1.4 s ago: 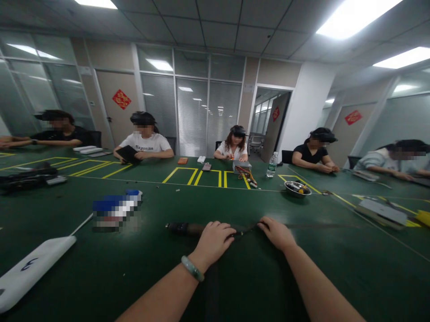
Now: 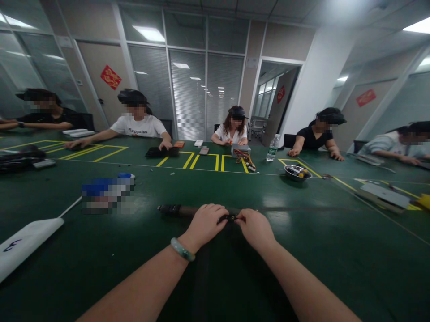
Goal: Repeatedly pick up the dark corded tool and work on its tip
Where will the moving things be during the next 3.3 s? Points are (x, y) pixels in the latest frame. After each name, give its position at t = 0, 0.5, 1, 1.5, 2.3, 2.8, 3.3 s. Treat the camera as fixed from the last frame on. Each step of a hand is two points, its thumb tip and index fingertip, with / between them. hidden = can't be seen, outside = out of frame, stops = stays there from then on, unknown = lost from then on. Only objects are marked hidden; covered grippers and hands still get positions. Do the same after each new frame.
right hand: (239, 220)/(239, 222) (237, 221)/(236, 223) (239, 221)/(238, 223) (237, 221)/(236, 223) (235, 220)/(236, 223) (236, 220)/(234, 219) (234, 217)/(231, 215)

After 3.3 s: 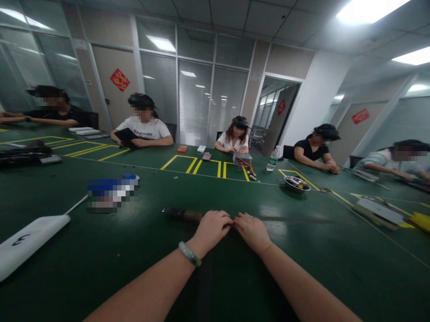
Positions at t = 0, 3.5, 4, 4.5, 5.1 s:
dark corded handheld tool: (200, 217) (341, 230) hidden hidden (198, 218)
left hand: (230, 227)/(233, 225) (237, 246)/(239, 223) (237, 246)/(239, 223) (237, 245)/(237, 214) (225, 234)/(235, 206)
right hand: (237, 224)/(234, 222) (316, 226)/(337, 217) unknown

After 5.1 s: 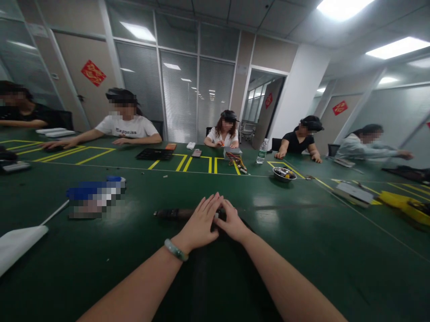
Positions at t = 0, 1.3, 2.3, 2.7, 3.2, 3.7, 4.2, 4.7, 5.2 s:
left hand: (218, 227)/(226, 199) (220, 223)/(219, 220) stops
right hand: (217, 219)/(218, 200) (242, 213)/(241, 214) (239, 232)/(239, 233) (234, 221)/(232, 222) (228, 222)/(228, 222) (228, 219)/(228, 224) (227, 224)/(226, 224) (227, 221)/(227, 223) (226, 220)/(225, 222)

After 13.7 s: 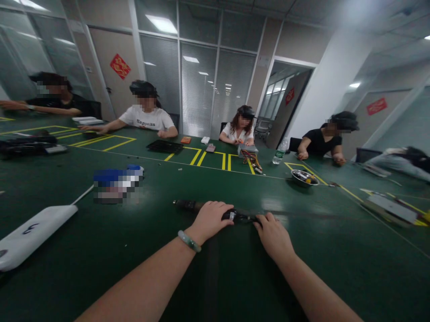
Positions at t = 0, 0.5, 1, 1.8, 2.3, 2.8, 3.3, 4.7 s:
left hand: (235, 223)/(234, 207) (229, 218)/(229, 205) (234, 220)/(238, 216) stops
right hand: (255, 222)/(256, 218) (259, 227)/(260, 219) (262, 222)/(262, 223) (245, 221)/(244, 221) (243, 219)/(241, 218) (253, 225)/(253, 226) (253, 225)/(250, 225) (243, 217)/(243, 219)

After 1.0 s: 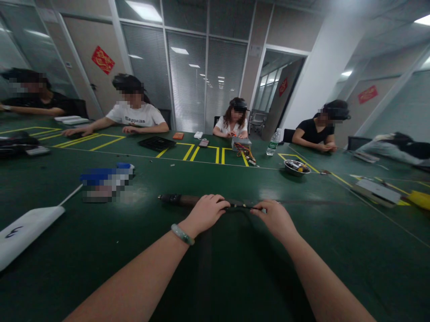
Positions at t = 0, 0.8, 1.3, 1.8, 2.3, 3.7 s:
right hand: (253, 210)/(253, 211) (237, 211)/(236, 211) (235, 208)/(233, 208) (245, 214)/(245, 215) (245, 214)/(242, 214) (235, 208)/(235, 209)

